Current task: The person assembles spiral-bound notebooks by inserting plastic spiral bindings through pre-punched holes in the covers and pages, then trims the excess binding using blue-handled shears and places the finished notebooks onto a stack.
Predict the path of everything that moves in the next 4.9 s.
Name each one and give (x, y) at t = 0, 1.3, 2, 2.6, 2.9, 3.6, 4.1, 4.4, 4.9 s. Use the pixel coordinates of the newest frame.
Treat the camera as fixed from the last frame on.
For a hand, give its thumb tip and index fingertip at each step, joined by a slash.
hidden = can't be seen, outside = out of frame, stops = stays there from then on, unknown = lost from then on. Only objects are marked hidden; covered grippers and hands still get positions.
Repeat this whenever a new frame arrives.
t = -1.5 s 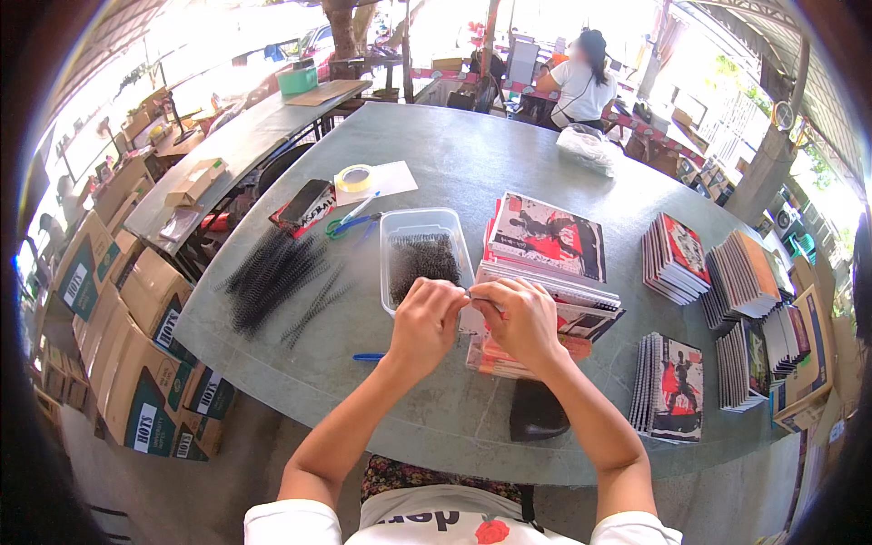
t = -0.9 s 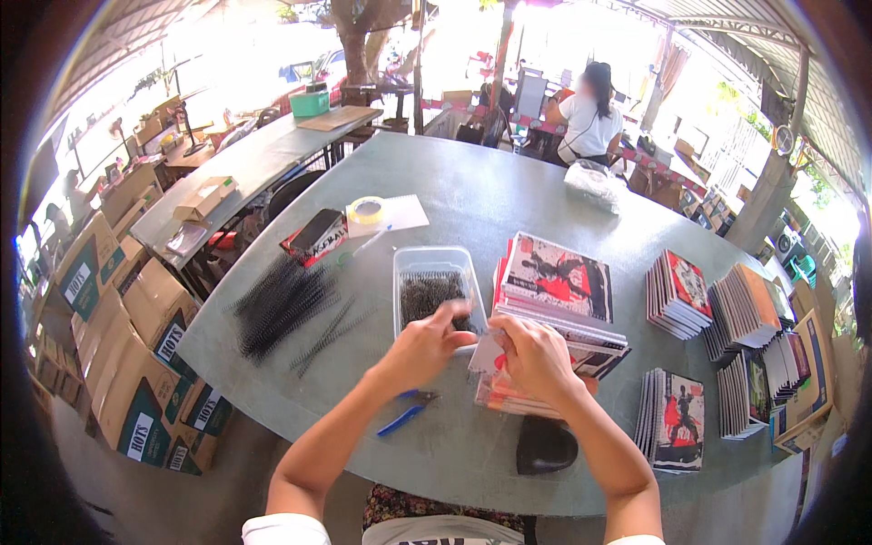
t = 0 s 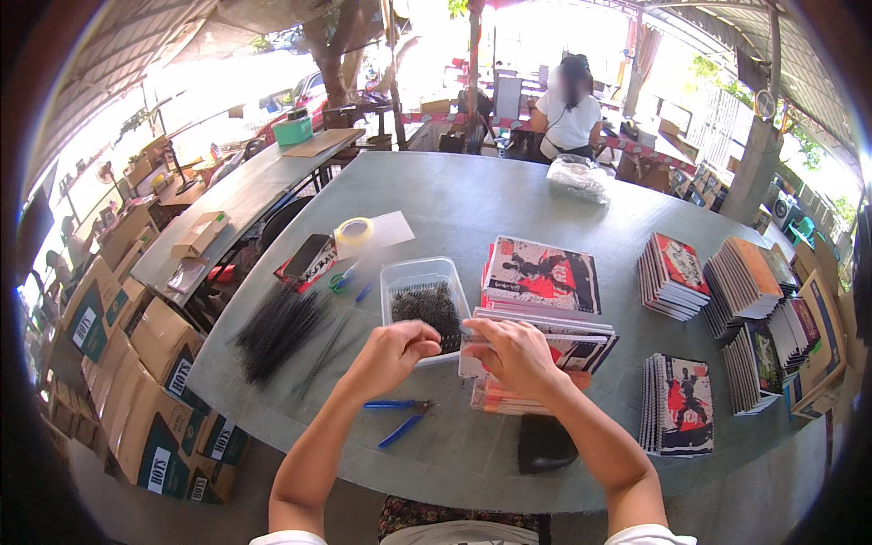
black rubber pad: (546, 444) (546, 444) (546, 444) (547, 449) (501, 396) (475, 376) (467, 346) (495, 357) (471, 461)
notebook with red and black cover: (565, 353) (562, 353) (555, 352) (549, 355) (526, 349) (517, 357) (517, 353) (529, 343) (502, 360)
black spiral binding coil: (450, 341) (449, 341) (456, 331) (412, 351) (422, 334) (442, 340) (465, 325) (485, 319) (472, 345)
left hand: (432, 349)/(436, 334) (451, 339)/(441, 331) (448, 336)/(451, 325) (542, 438)/(549, 411) (478, 397)/(482, 367) (469, 376)/(485, 363) (464, 344)/(480, 328) (488, 343)/(498, 324) (487, 446)/(493, 422)
right hand: (474, 343)/(468, 331) (491, 352)/(478, 333) (470, 337)/(467, 327) (472, 339)/(471, 327) (521, 341)/(526, 331) (517, 351)/(507, 339) (522, 361)/(507, 342) (534, 355)/(529, 340) (501, 352)/(506, 346)

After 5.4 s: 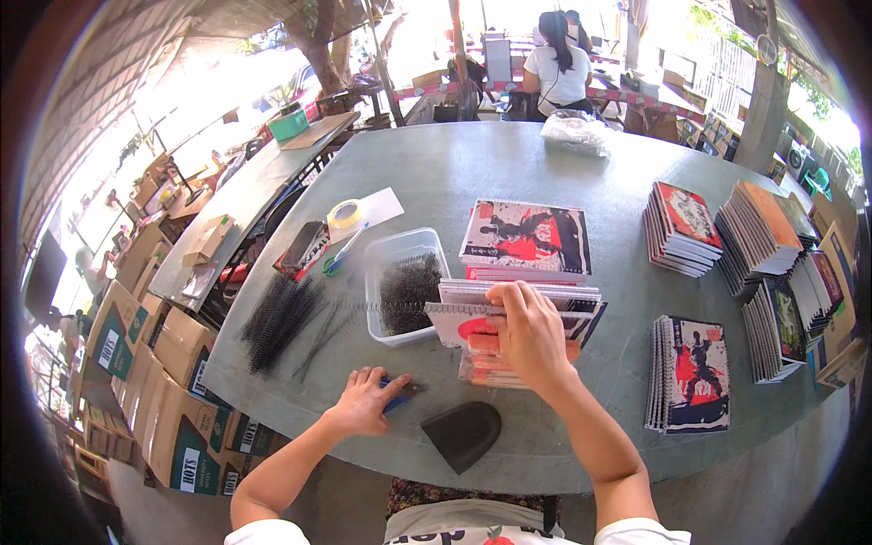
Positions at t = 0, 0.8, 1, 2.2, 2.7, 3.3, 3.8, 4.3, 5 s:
black rubber pad: (463, 435) (461, 338) (478, 333) (530, 376) (514, 421) stops
blue-handled shears: (396, 391) (385, 375) stops
notebook with red and black cover: (493, 324) (513, 324) (518, 324) (489, 318) (526, 328) (532, 340) (529, 338) (534, 339) (523, 334)
black spiral binding coil: (443, 308) (479, 310) (476, 308) (492, 304) (515, 322) (506, 330) (503, 331) (509, 332) (508, 324)
left hand: (382, 422)/(407, 381) (452, 325)/(463, 304) (471, 325)/(481, 309) (536, 350)/(547, 335) (538, 350)/(536, 327) (549, 351)/(545, 321) (540, 336)/(535, 317) (522, 344)/(526, 326) (554, 341)/(553, 309)
right hand: (480, 315)/(489, 304) (542, 321)/(545, 312) (546, 319)/(543, 316) (589, 303)/(550, 308) (555, 330)/(549, 317) (559, 345)/(564, 333) (560, 341)/(563, 328) (562, 343)/(567, 332) (565, 340)/(571, 330)

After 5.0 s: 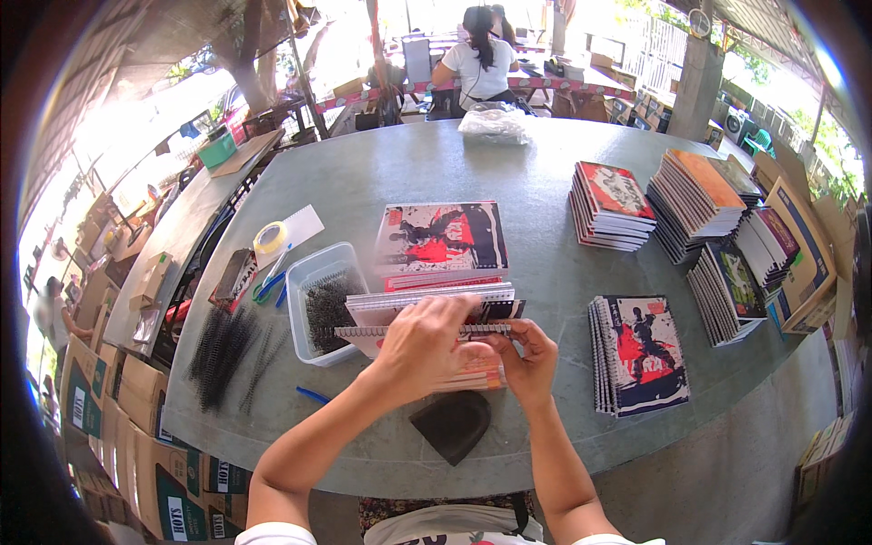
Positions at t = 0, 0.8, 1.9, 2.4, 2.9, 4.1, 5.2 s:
blue-handled shears: (315, 396) (334, 414) (319, 356) (305, 362) (337, 350) (284, 404) (284, 404)
notebook with red and black cover: (443, 338) (421, 341) (433, 325) (429, 321) (439, 327) (649, 350) (644, 355)
notebook with red and black cover: (422, 301) (422, 301) (422, 301) (422, 301) (422, 301) (422, 301) (439, 338)
black spiral binding coil: (425, 330) (404, 337) (357, 320) (356, 308) hidden (610, 354) (608, 362)
left hand: (474, 341)/(468, 309) (336, 421)/(346, 389) (356, 359)/(358, 361) (330, 339)/(350, 347) (361, 354)/(359, 346) (225, 396)/(224, 394) (385, 373)/(372, 328)
right hand: (490, 337)/(495, 327) (493, 333)/(487, 310) (355, 326)/(359, 318) (354, 312)/(365, 305) (362, 319)/(370, 316) (680, 334)/(681, 328) (503, 291)/(513, 278)

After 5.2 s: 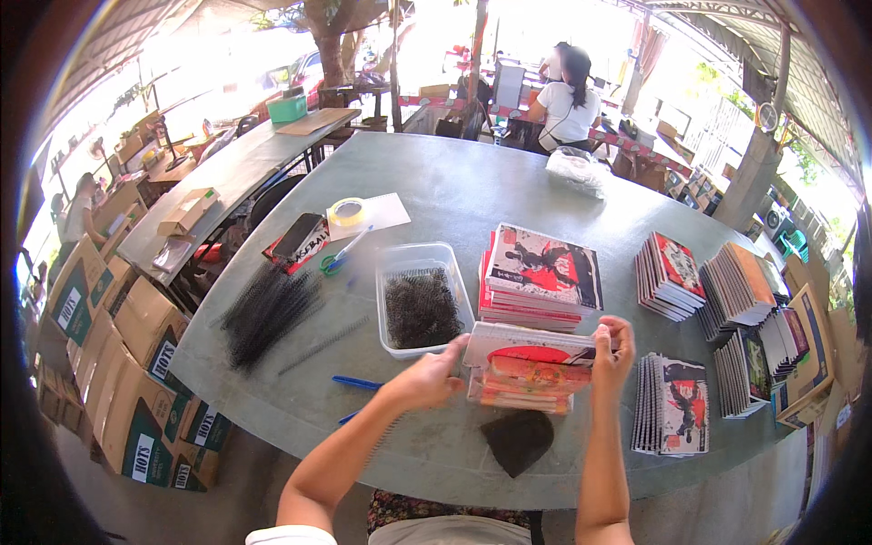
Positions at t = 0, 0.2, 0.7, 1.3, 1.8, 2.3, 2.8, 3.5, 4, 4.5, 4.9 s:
black rubber pad: (518, 441) (518, 441) (518, 441) (518, 441) (518, 441) (516, 447) (455, 332) (485, 349) (521, 365) (532, 361) (554, 382)
notebook with red and black cover: (534, 357) (534, 349) (550, 348) (551, 343) (546, 341) (537, 337) (509, 341) (513, 346) (525, 352) (521, 352) (491, 338)
black spiral binding coil: (390, 429) (445, 347) (447, 345) (369, 347) (359, 345) (408, 336) (458, 322) (511, 335) (529, 331) (538, 327) (524, 320)
left hand: (453, 379)/(450, 333) (435, 364)/(434, 356) (436, 344)/(436, 330) (455, 338)/(451, 324) (438, 333)/(435, 314) (509, 430)/(523, 401) (431, 335)/(444, 313) (478, 345)/(491, 325) (515, 358)/(530, 342) (517, 330)/(528, 305) (550, 353)/(564, 337)
right hand: (596, 328)/(605, 319) (510, 330)/(511, 306) (461, 352)/(490, 342) (458, 342)/(470, 334) (462, 330)/(468, 320) (477, 327)/(479, 310) (514, 345)/(508, 334) (558, 346)/(563, 337) (572, 344)/(564, 336) (568, 348)/(566, 336) (594, 343)/(562, 342)

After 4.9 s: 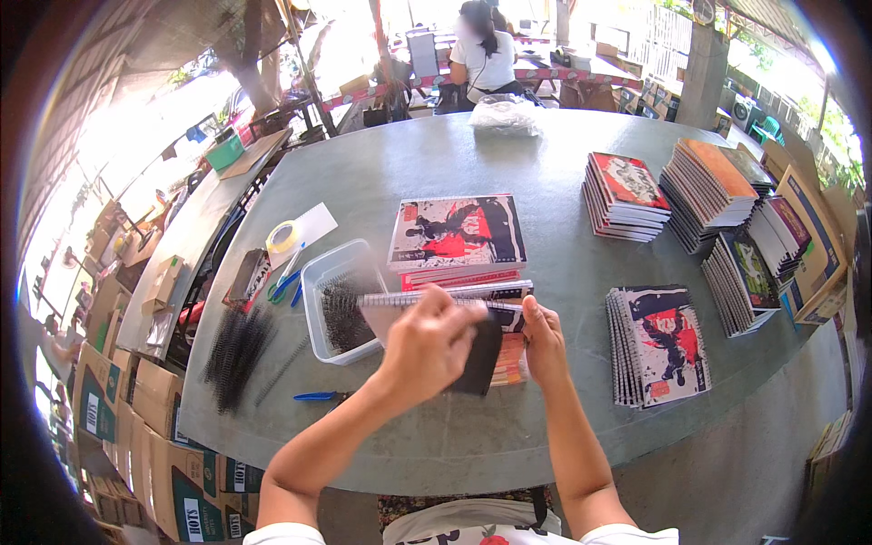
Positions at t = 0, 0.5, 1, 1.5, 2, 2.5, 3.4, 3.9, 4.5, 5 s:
black rubber pad: (478, 358) (503, 377) (491, 426) stops
blue-handled shears: (322, 398) (322, 398) (322, 398) (322, 398) (330, 405) (350, 353) (334, 353) (329, 381) (321, 409) (321, 409)
notebook with red and black cover: (443, 316) (444, 327) (433, 340) (428, 342) (419, 345) (443, 335) (435, 321) (405, 350) (680, 345) (665, 345)
black spiral binding coil: (429, 300) (443, 310) (433, 325) (432, 323) (420, 329) (372, 321) (428, 292) (363, 347) (642, 336) (635, 343)
left hand: (462, 329)/(471, 308) (489, 365)/(494, 341) (508, 334)/(496, 314) (517, 329)/(520, 315) (323, 428)/(319, 396) (361, 363)/(371, 365) (343, 330)/(370, 340) (342, 392)/(340, 368) (277, 387)/(262, 367) (253, 391)/(250, 385)
right hand: (524, 303)/(492, 309) (520, 312)/(497, 315) (505, 330)/(500, 312) (513, 332)/(510, 318) (396, 349)/(396, 322) (375, 327)/(384, 318) (364, 301)/(376, 293) (389, 358)/(378, 338) (632, 337)/(644, 329) (596, 310)/(609, 286)

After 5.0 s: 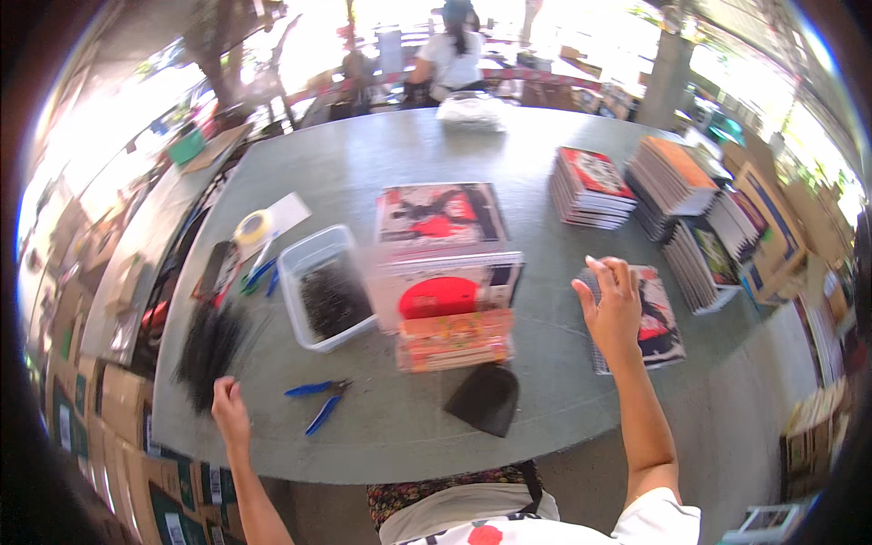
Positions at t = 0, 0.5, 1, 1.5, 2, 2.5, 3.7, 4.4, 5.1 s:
black rubber pad: (484, 399) (484, 399) (484, 399) (484, 399) (484, 399) (484, 399) (484, 399) (339, 303) (395, 346)
notebook with red and black cover: (444, 290) (447, 298) (458, 296) (462, 296) (462, 300) (449, 299) (445, 300) (430, 309) (437, 312)
black spiral binding coil: hidden (296, 317) (359, 309) (369, 310) (373, 310) (367, 311) (335, 317) (357, 300) (357, 309)
left hand: (231, 387)/(227, 382) (303, 348)/(294, 314) (355, 323)/(350, 300) (363, 318)/(360, 308) (360, 311)/(360, 312) (366, 323)/(361, 313) (452, 393)/(445, 370) (326, 305)/(322, 275) (374, 323)/(378, 296)
right hand: (578, 285)/(588, 263) (389, 297)/(390, 285) (365, 312)/(391, 299) (379, 314)/(397, 302) (388, 305)/(387, 300) (391, 313)/(380, 303) (380, 308)/(366, 289) (430, 306)/(425, 294) (434, 304)/(422, 297)

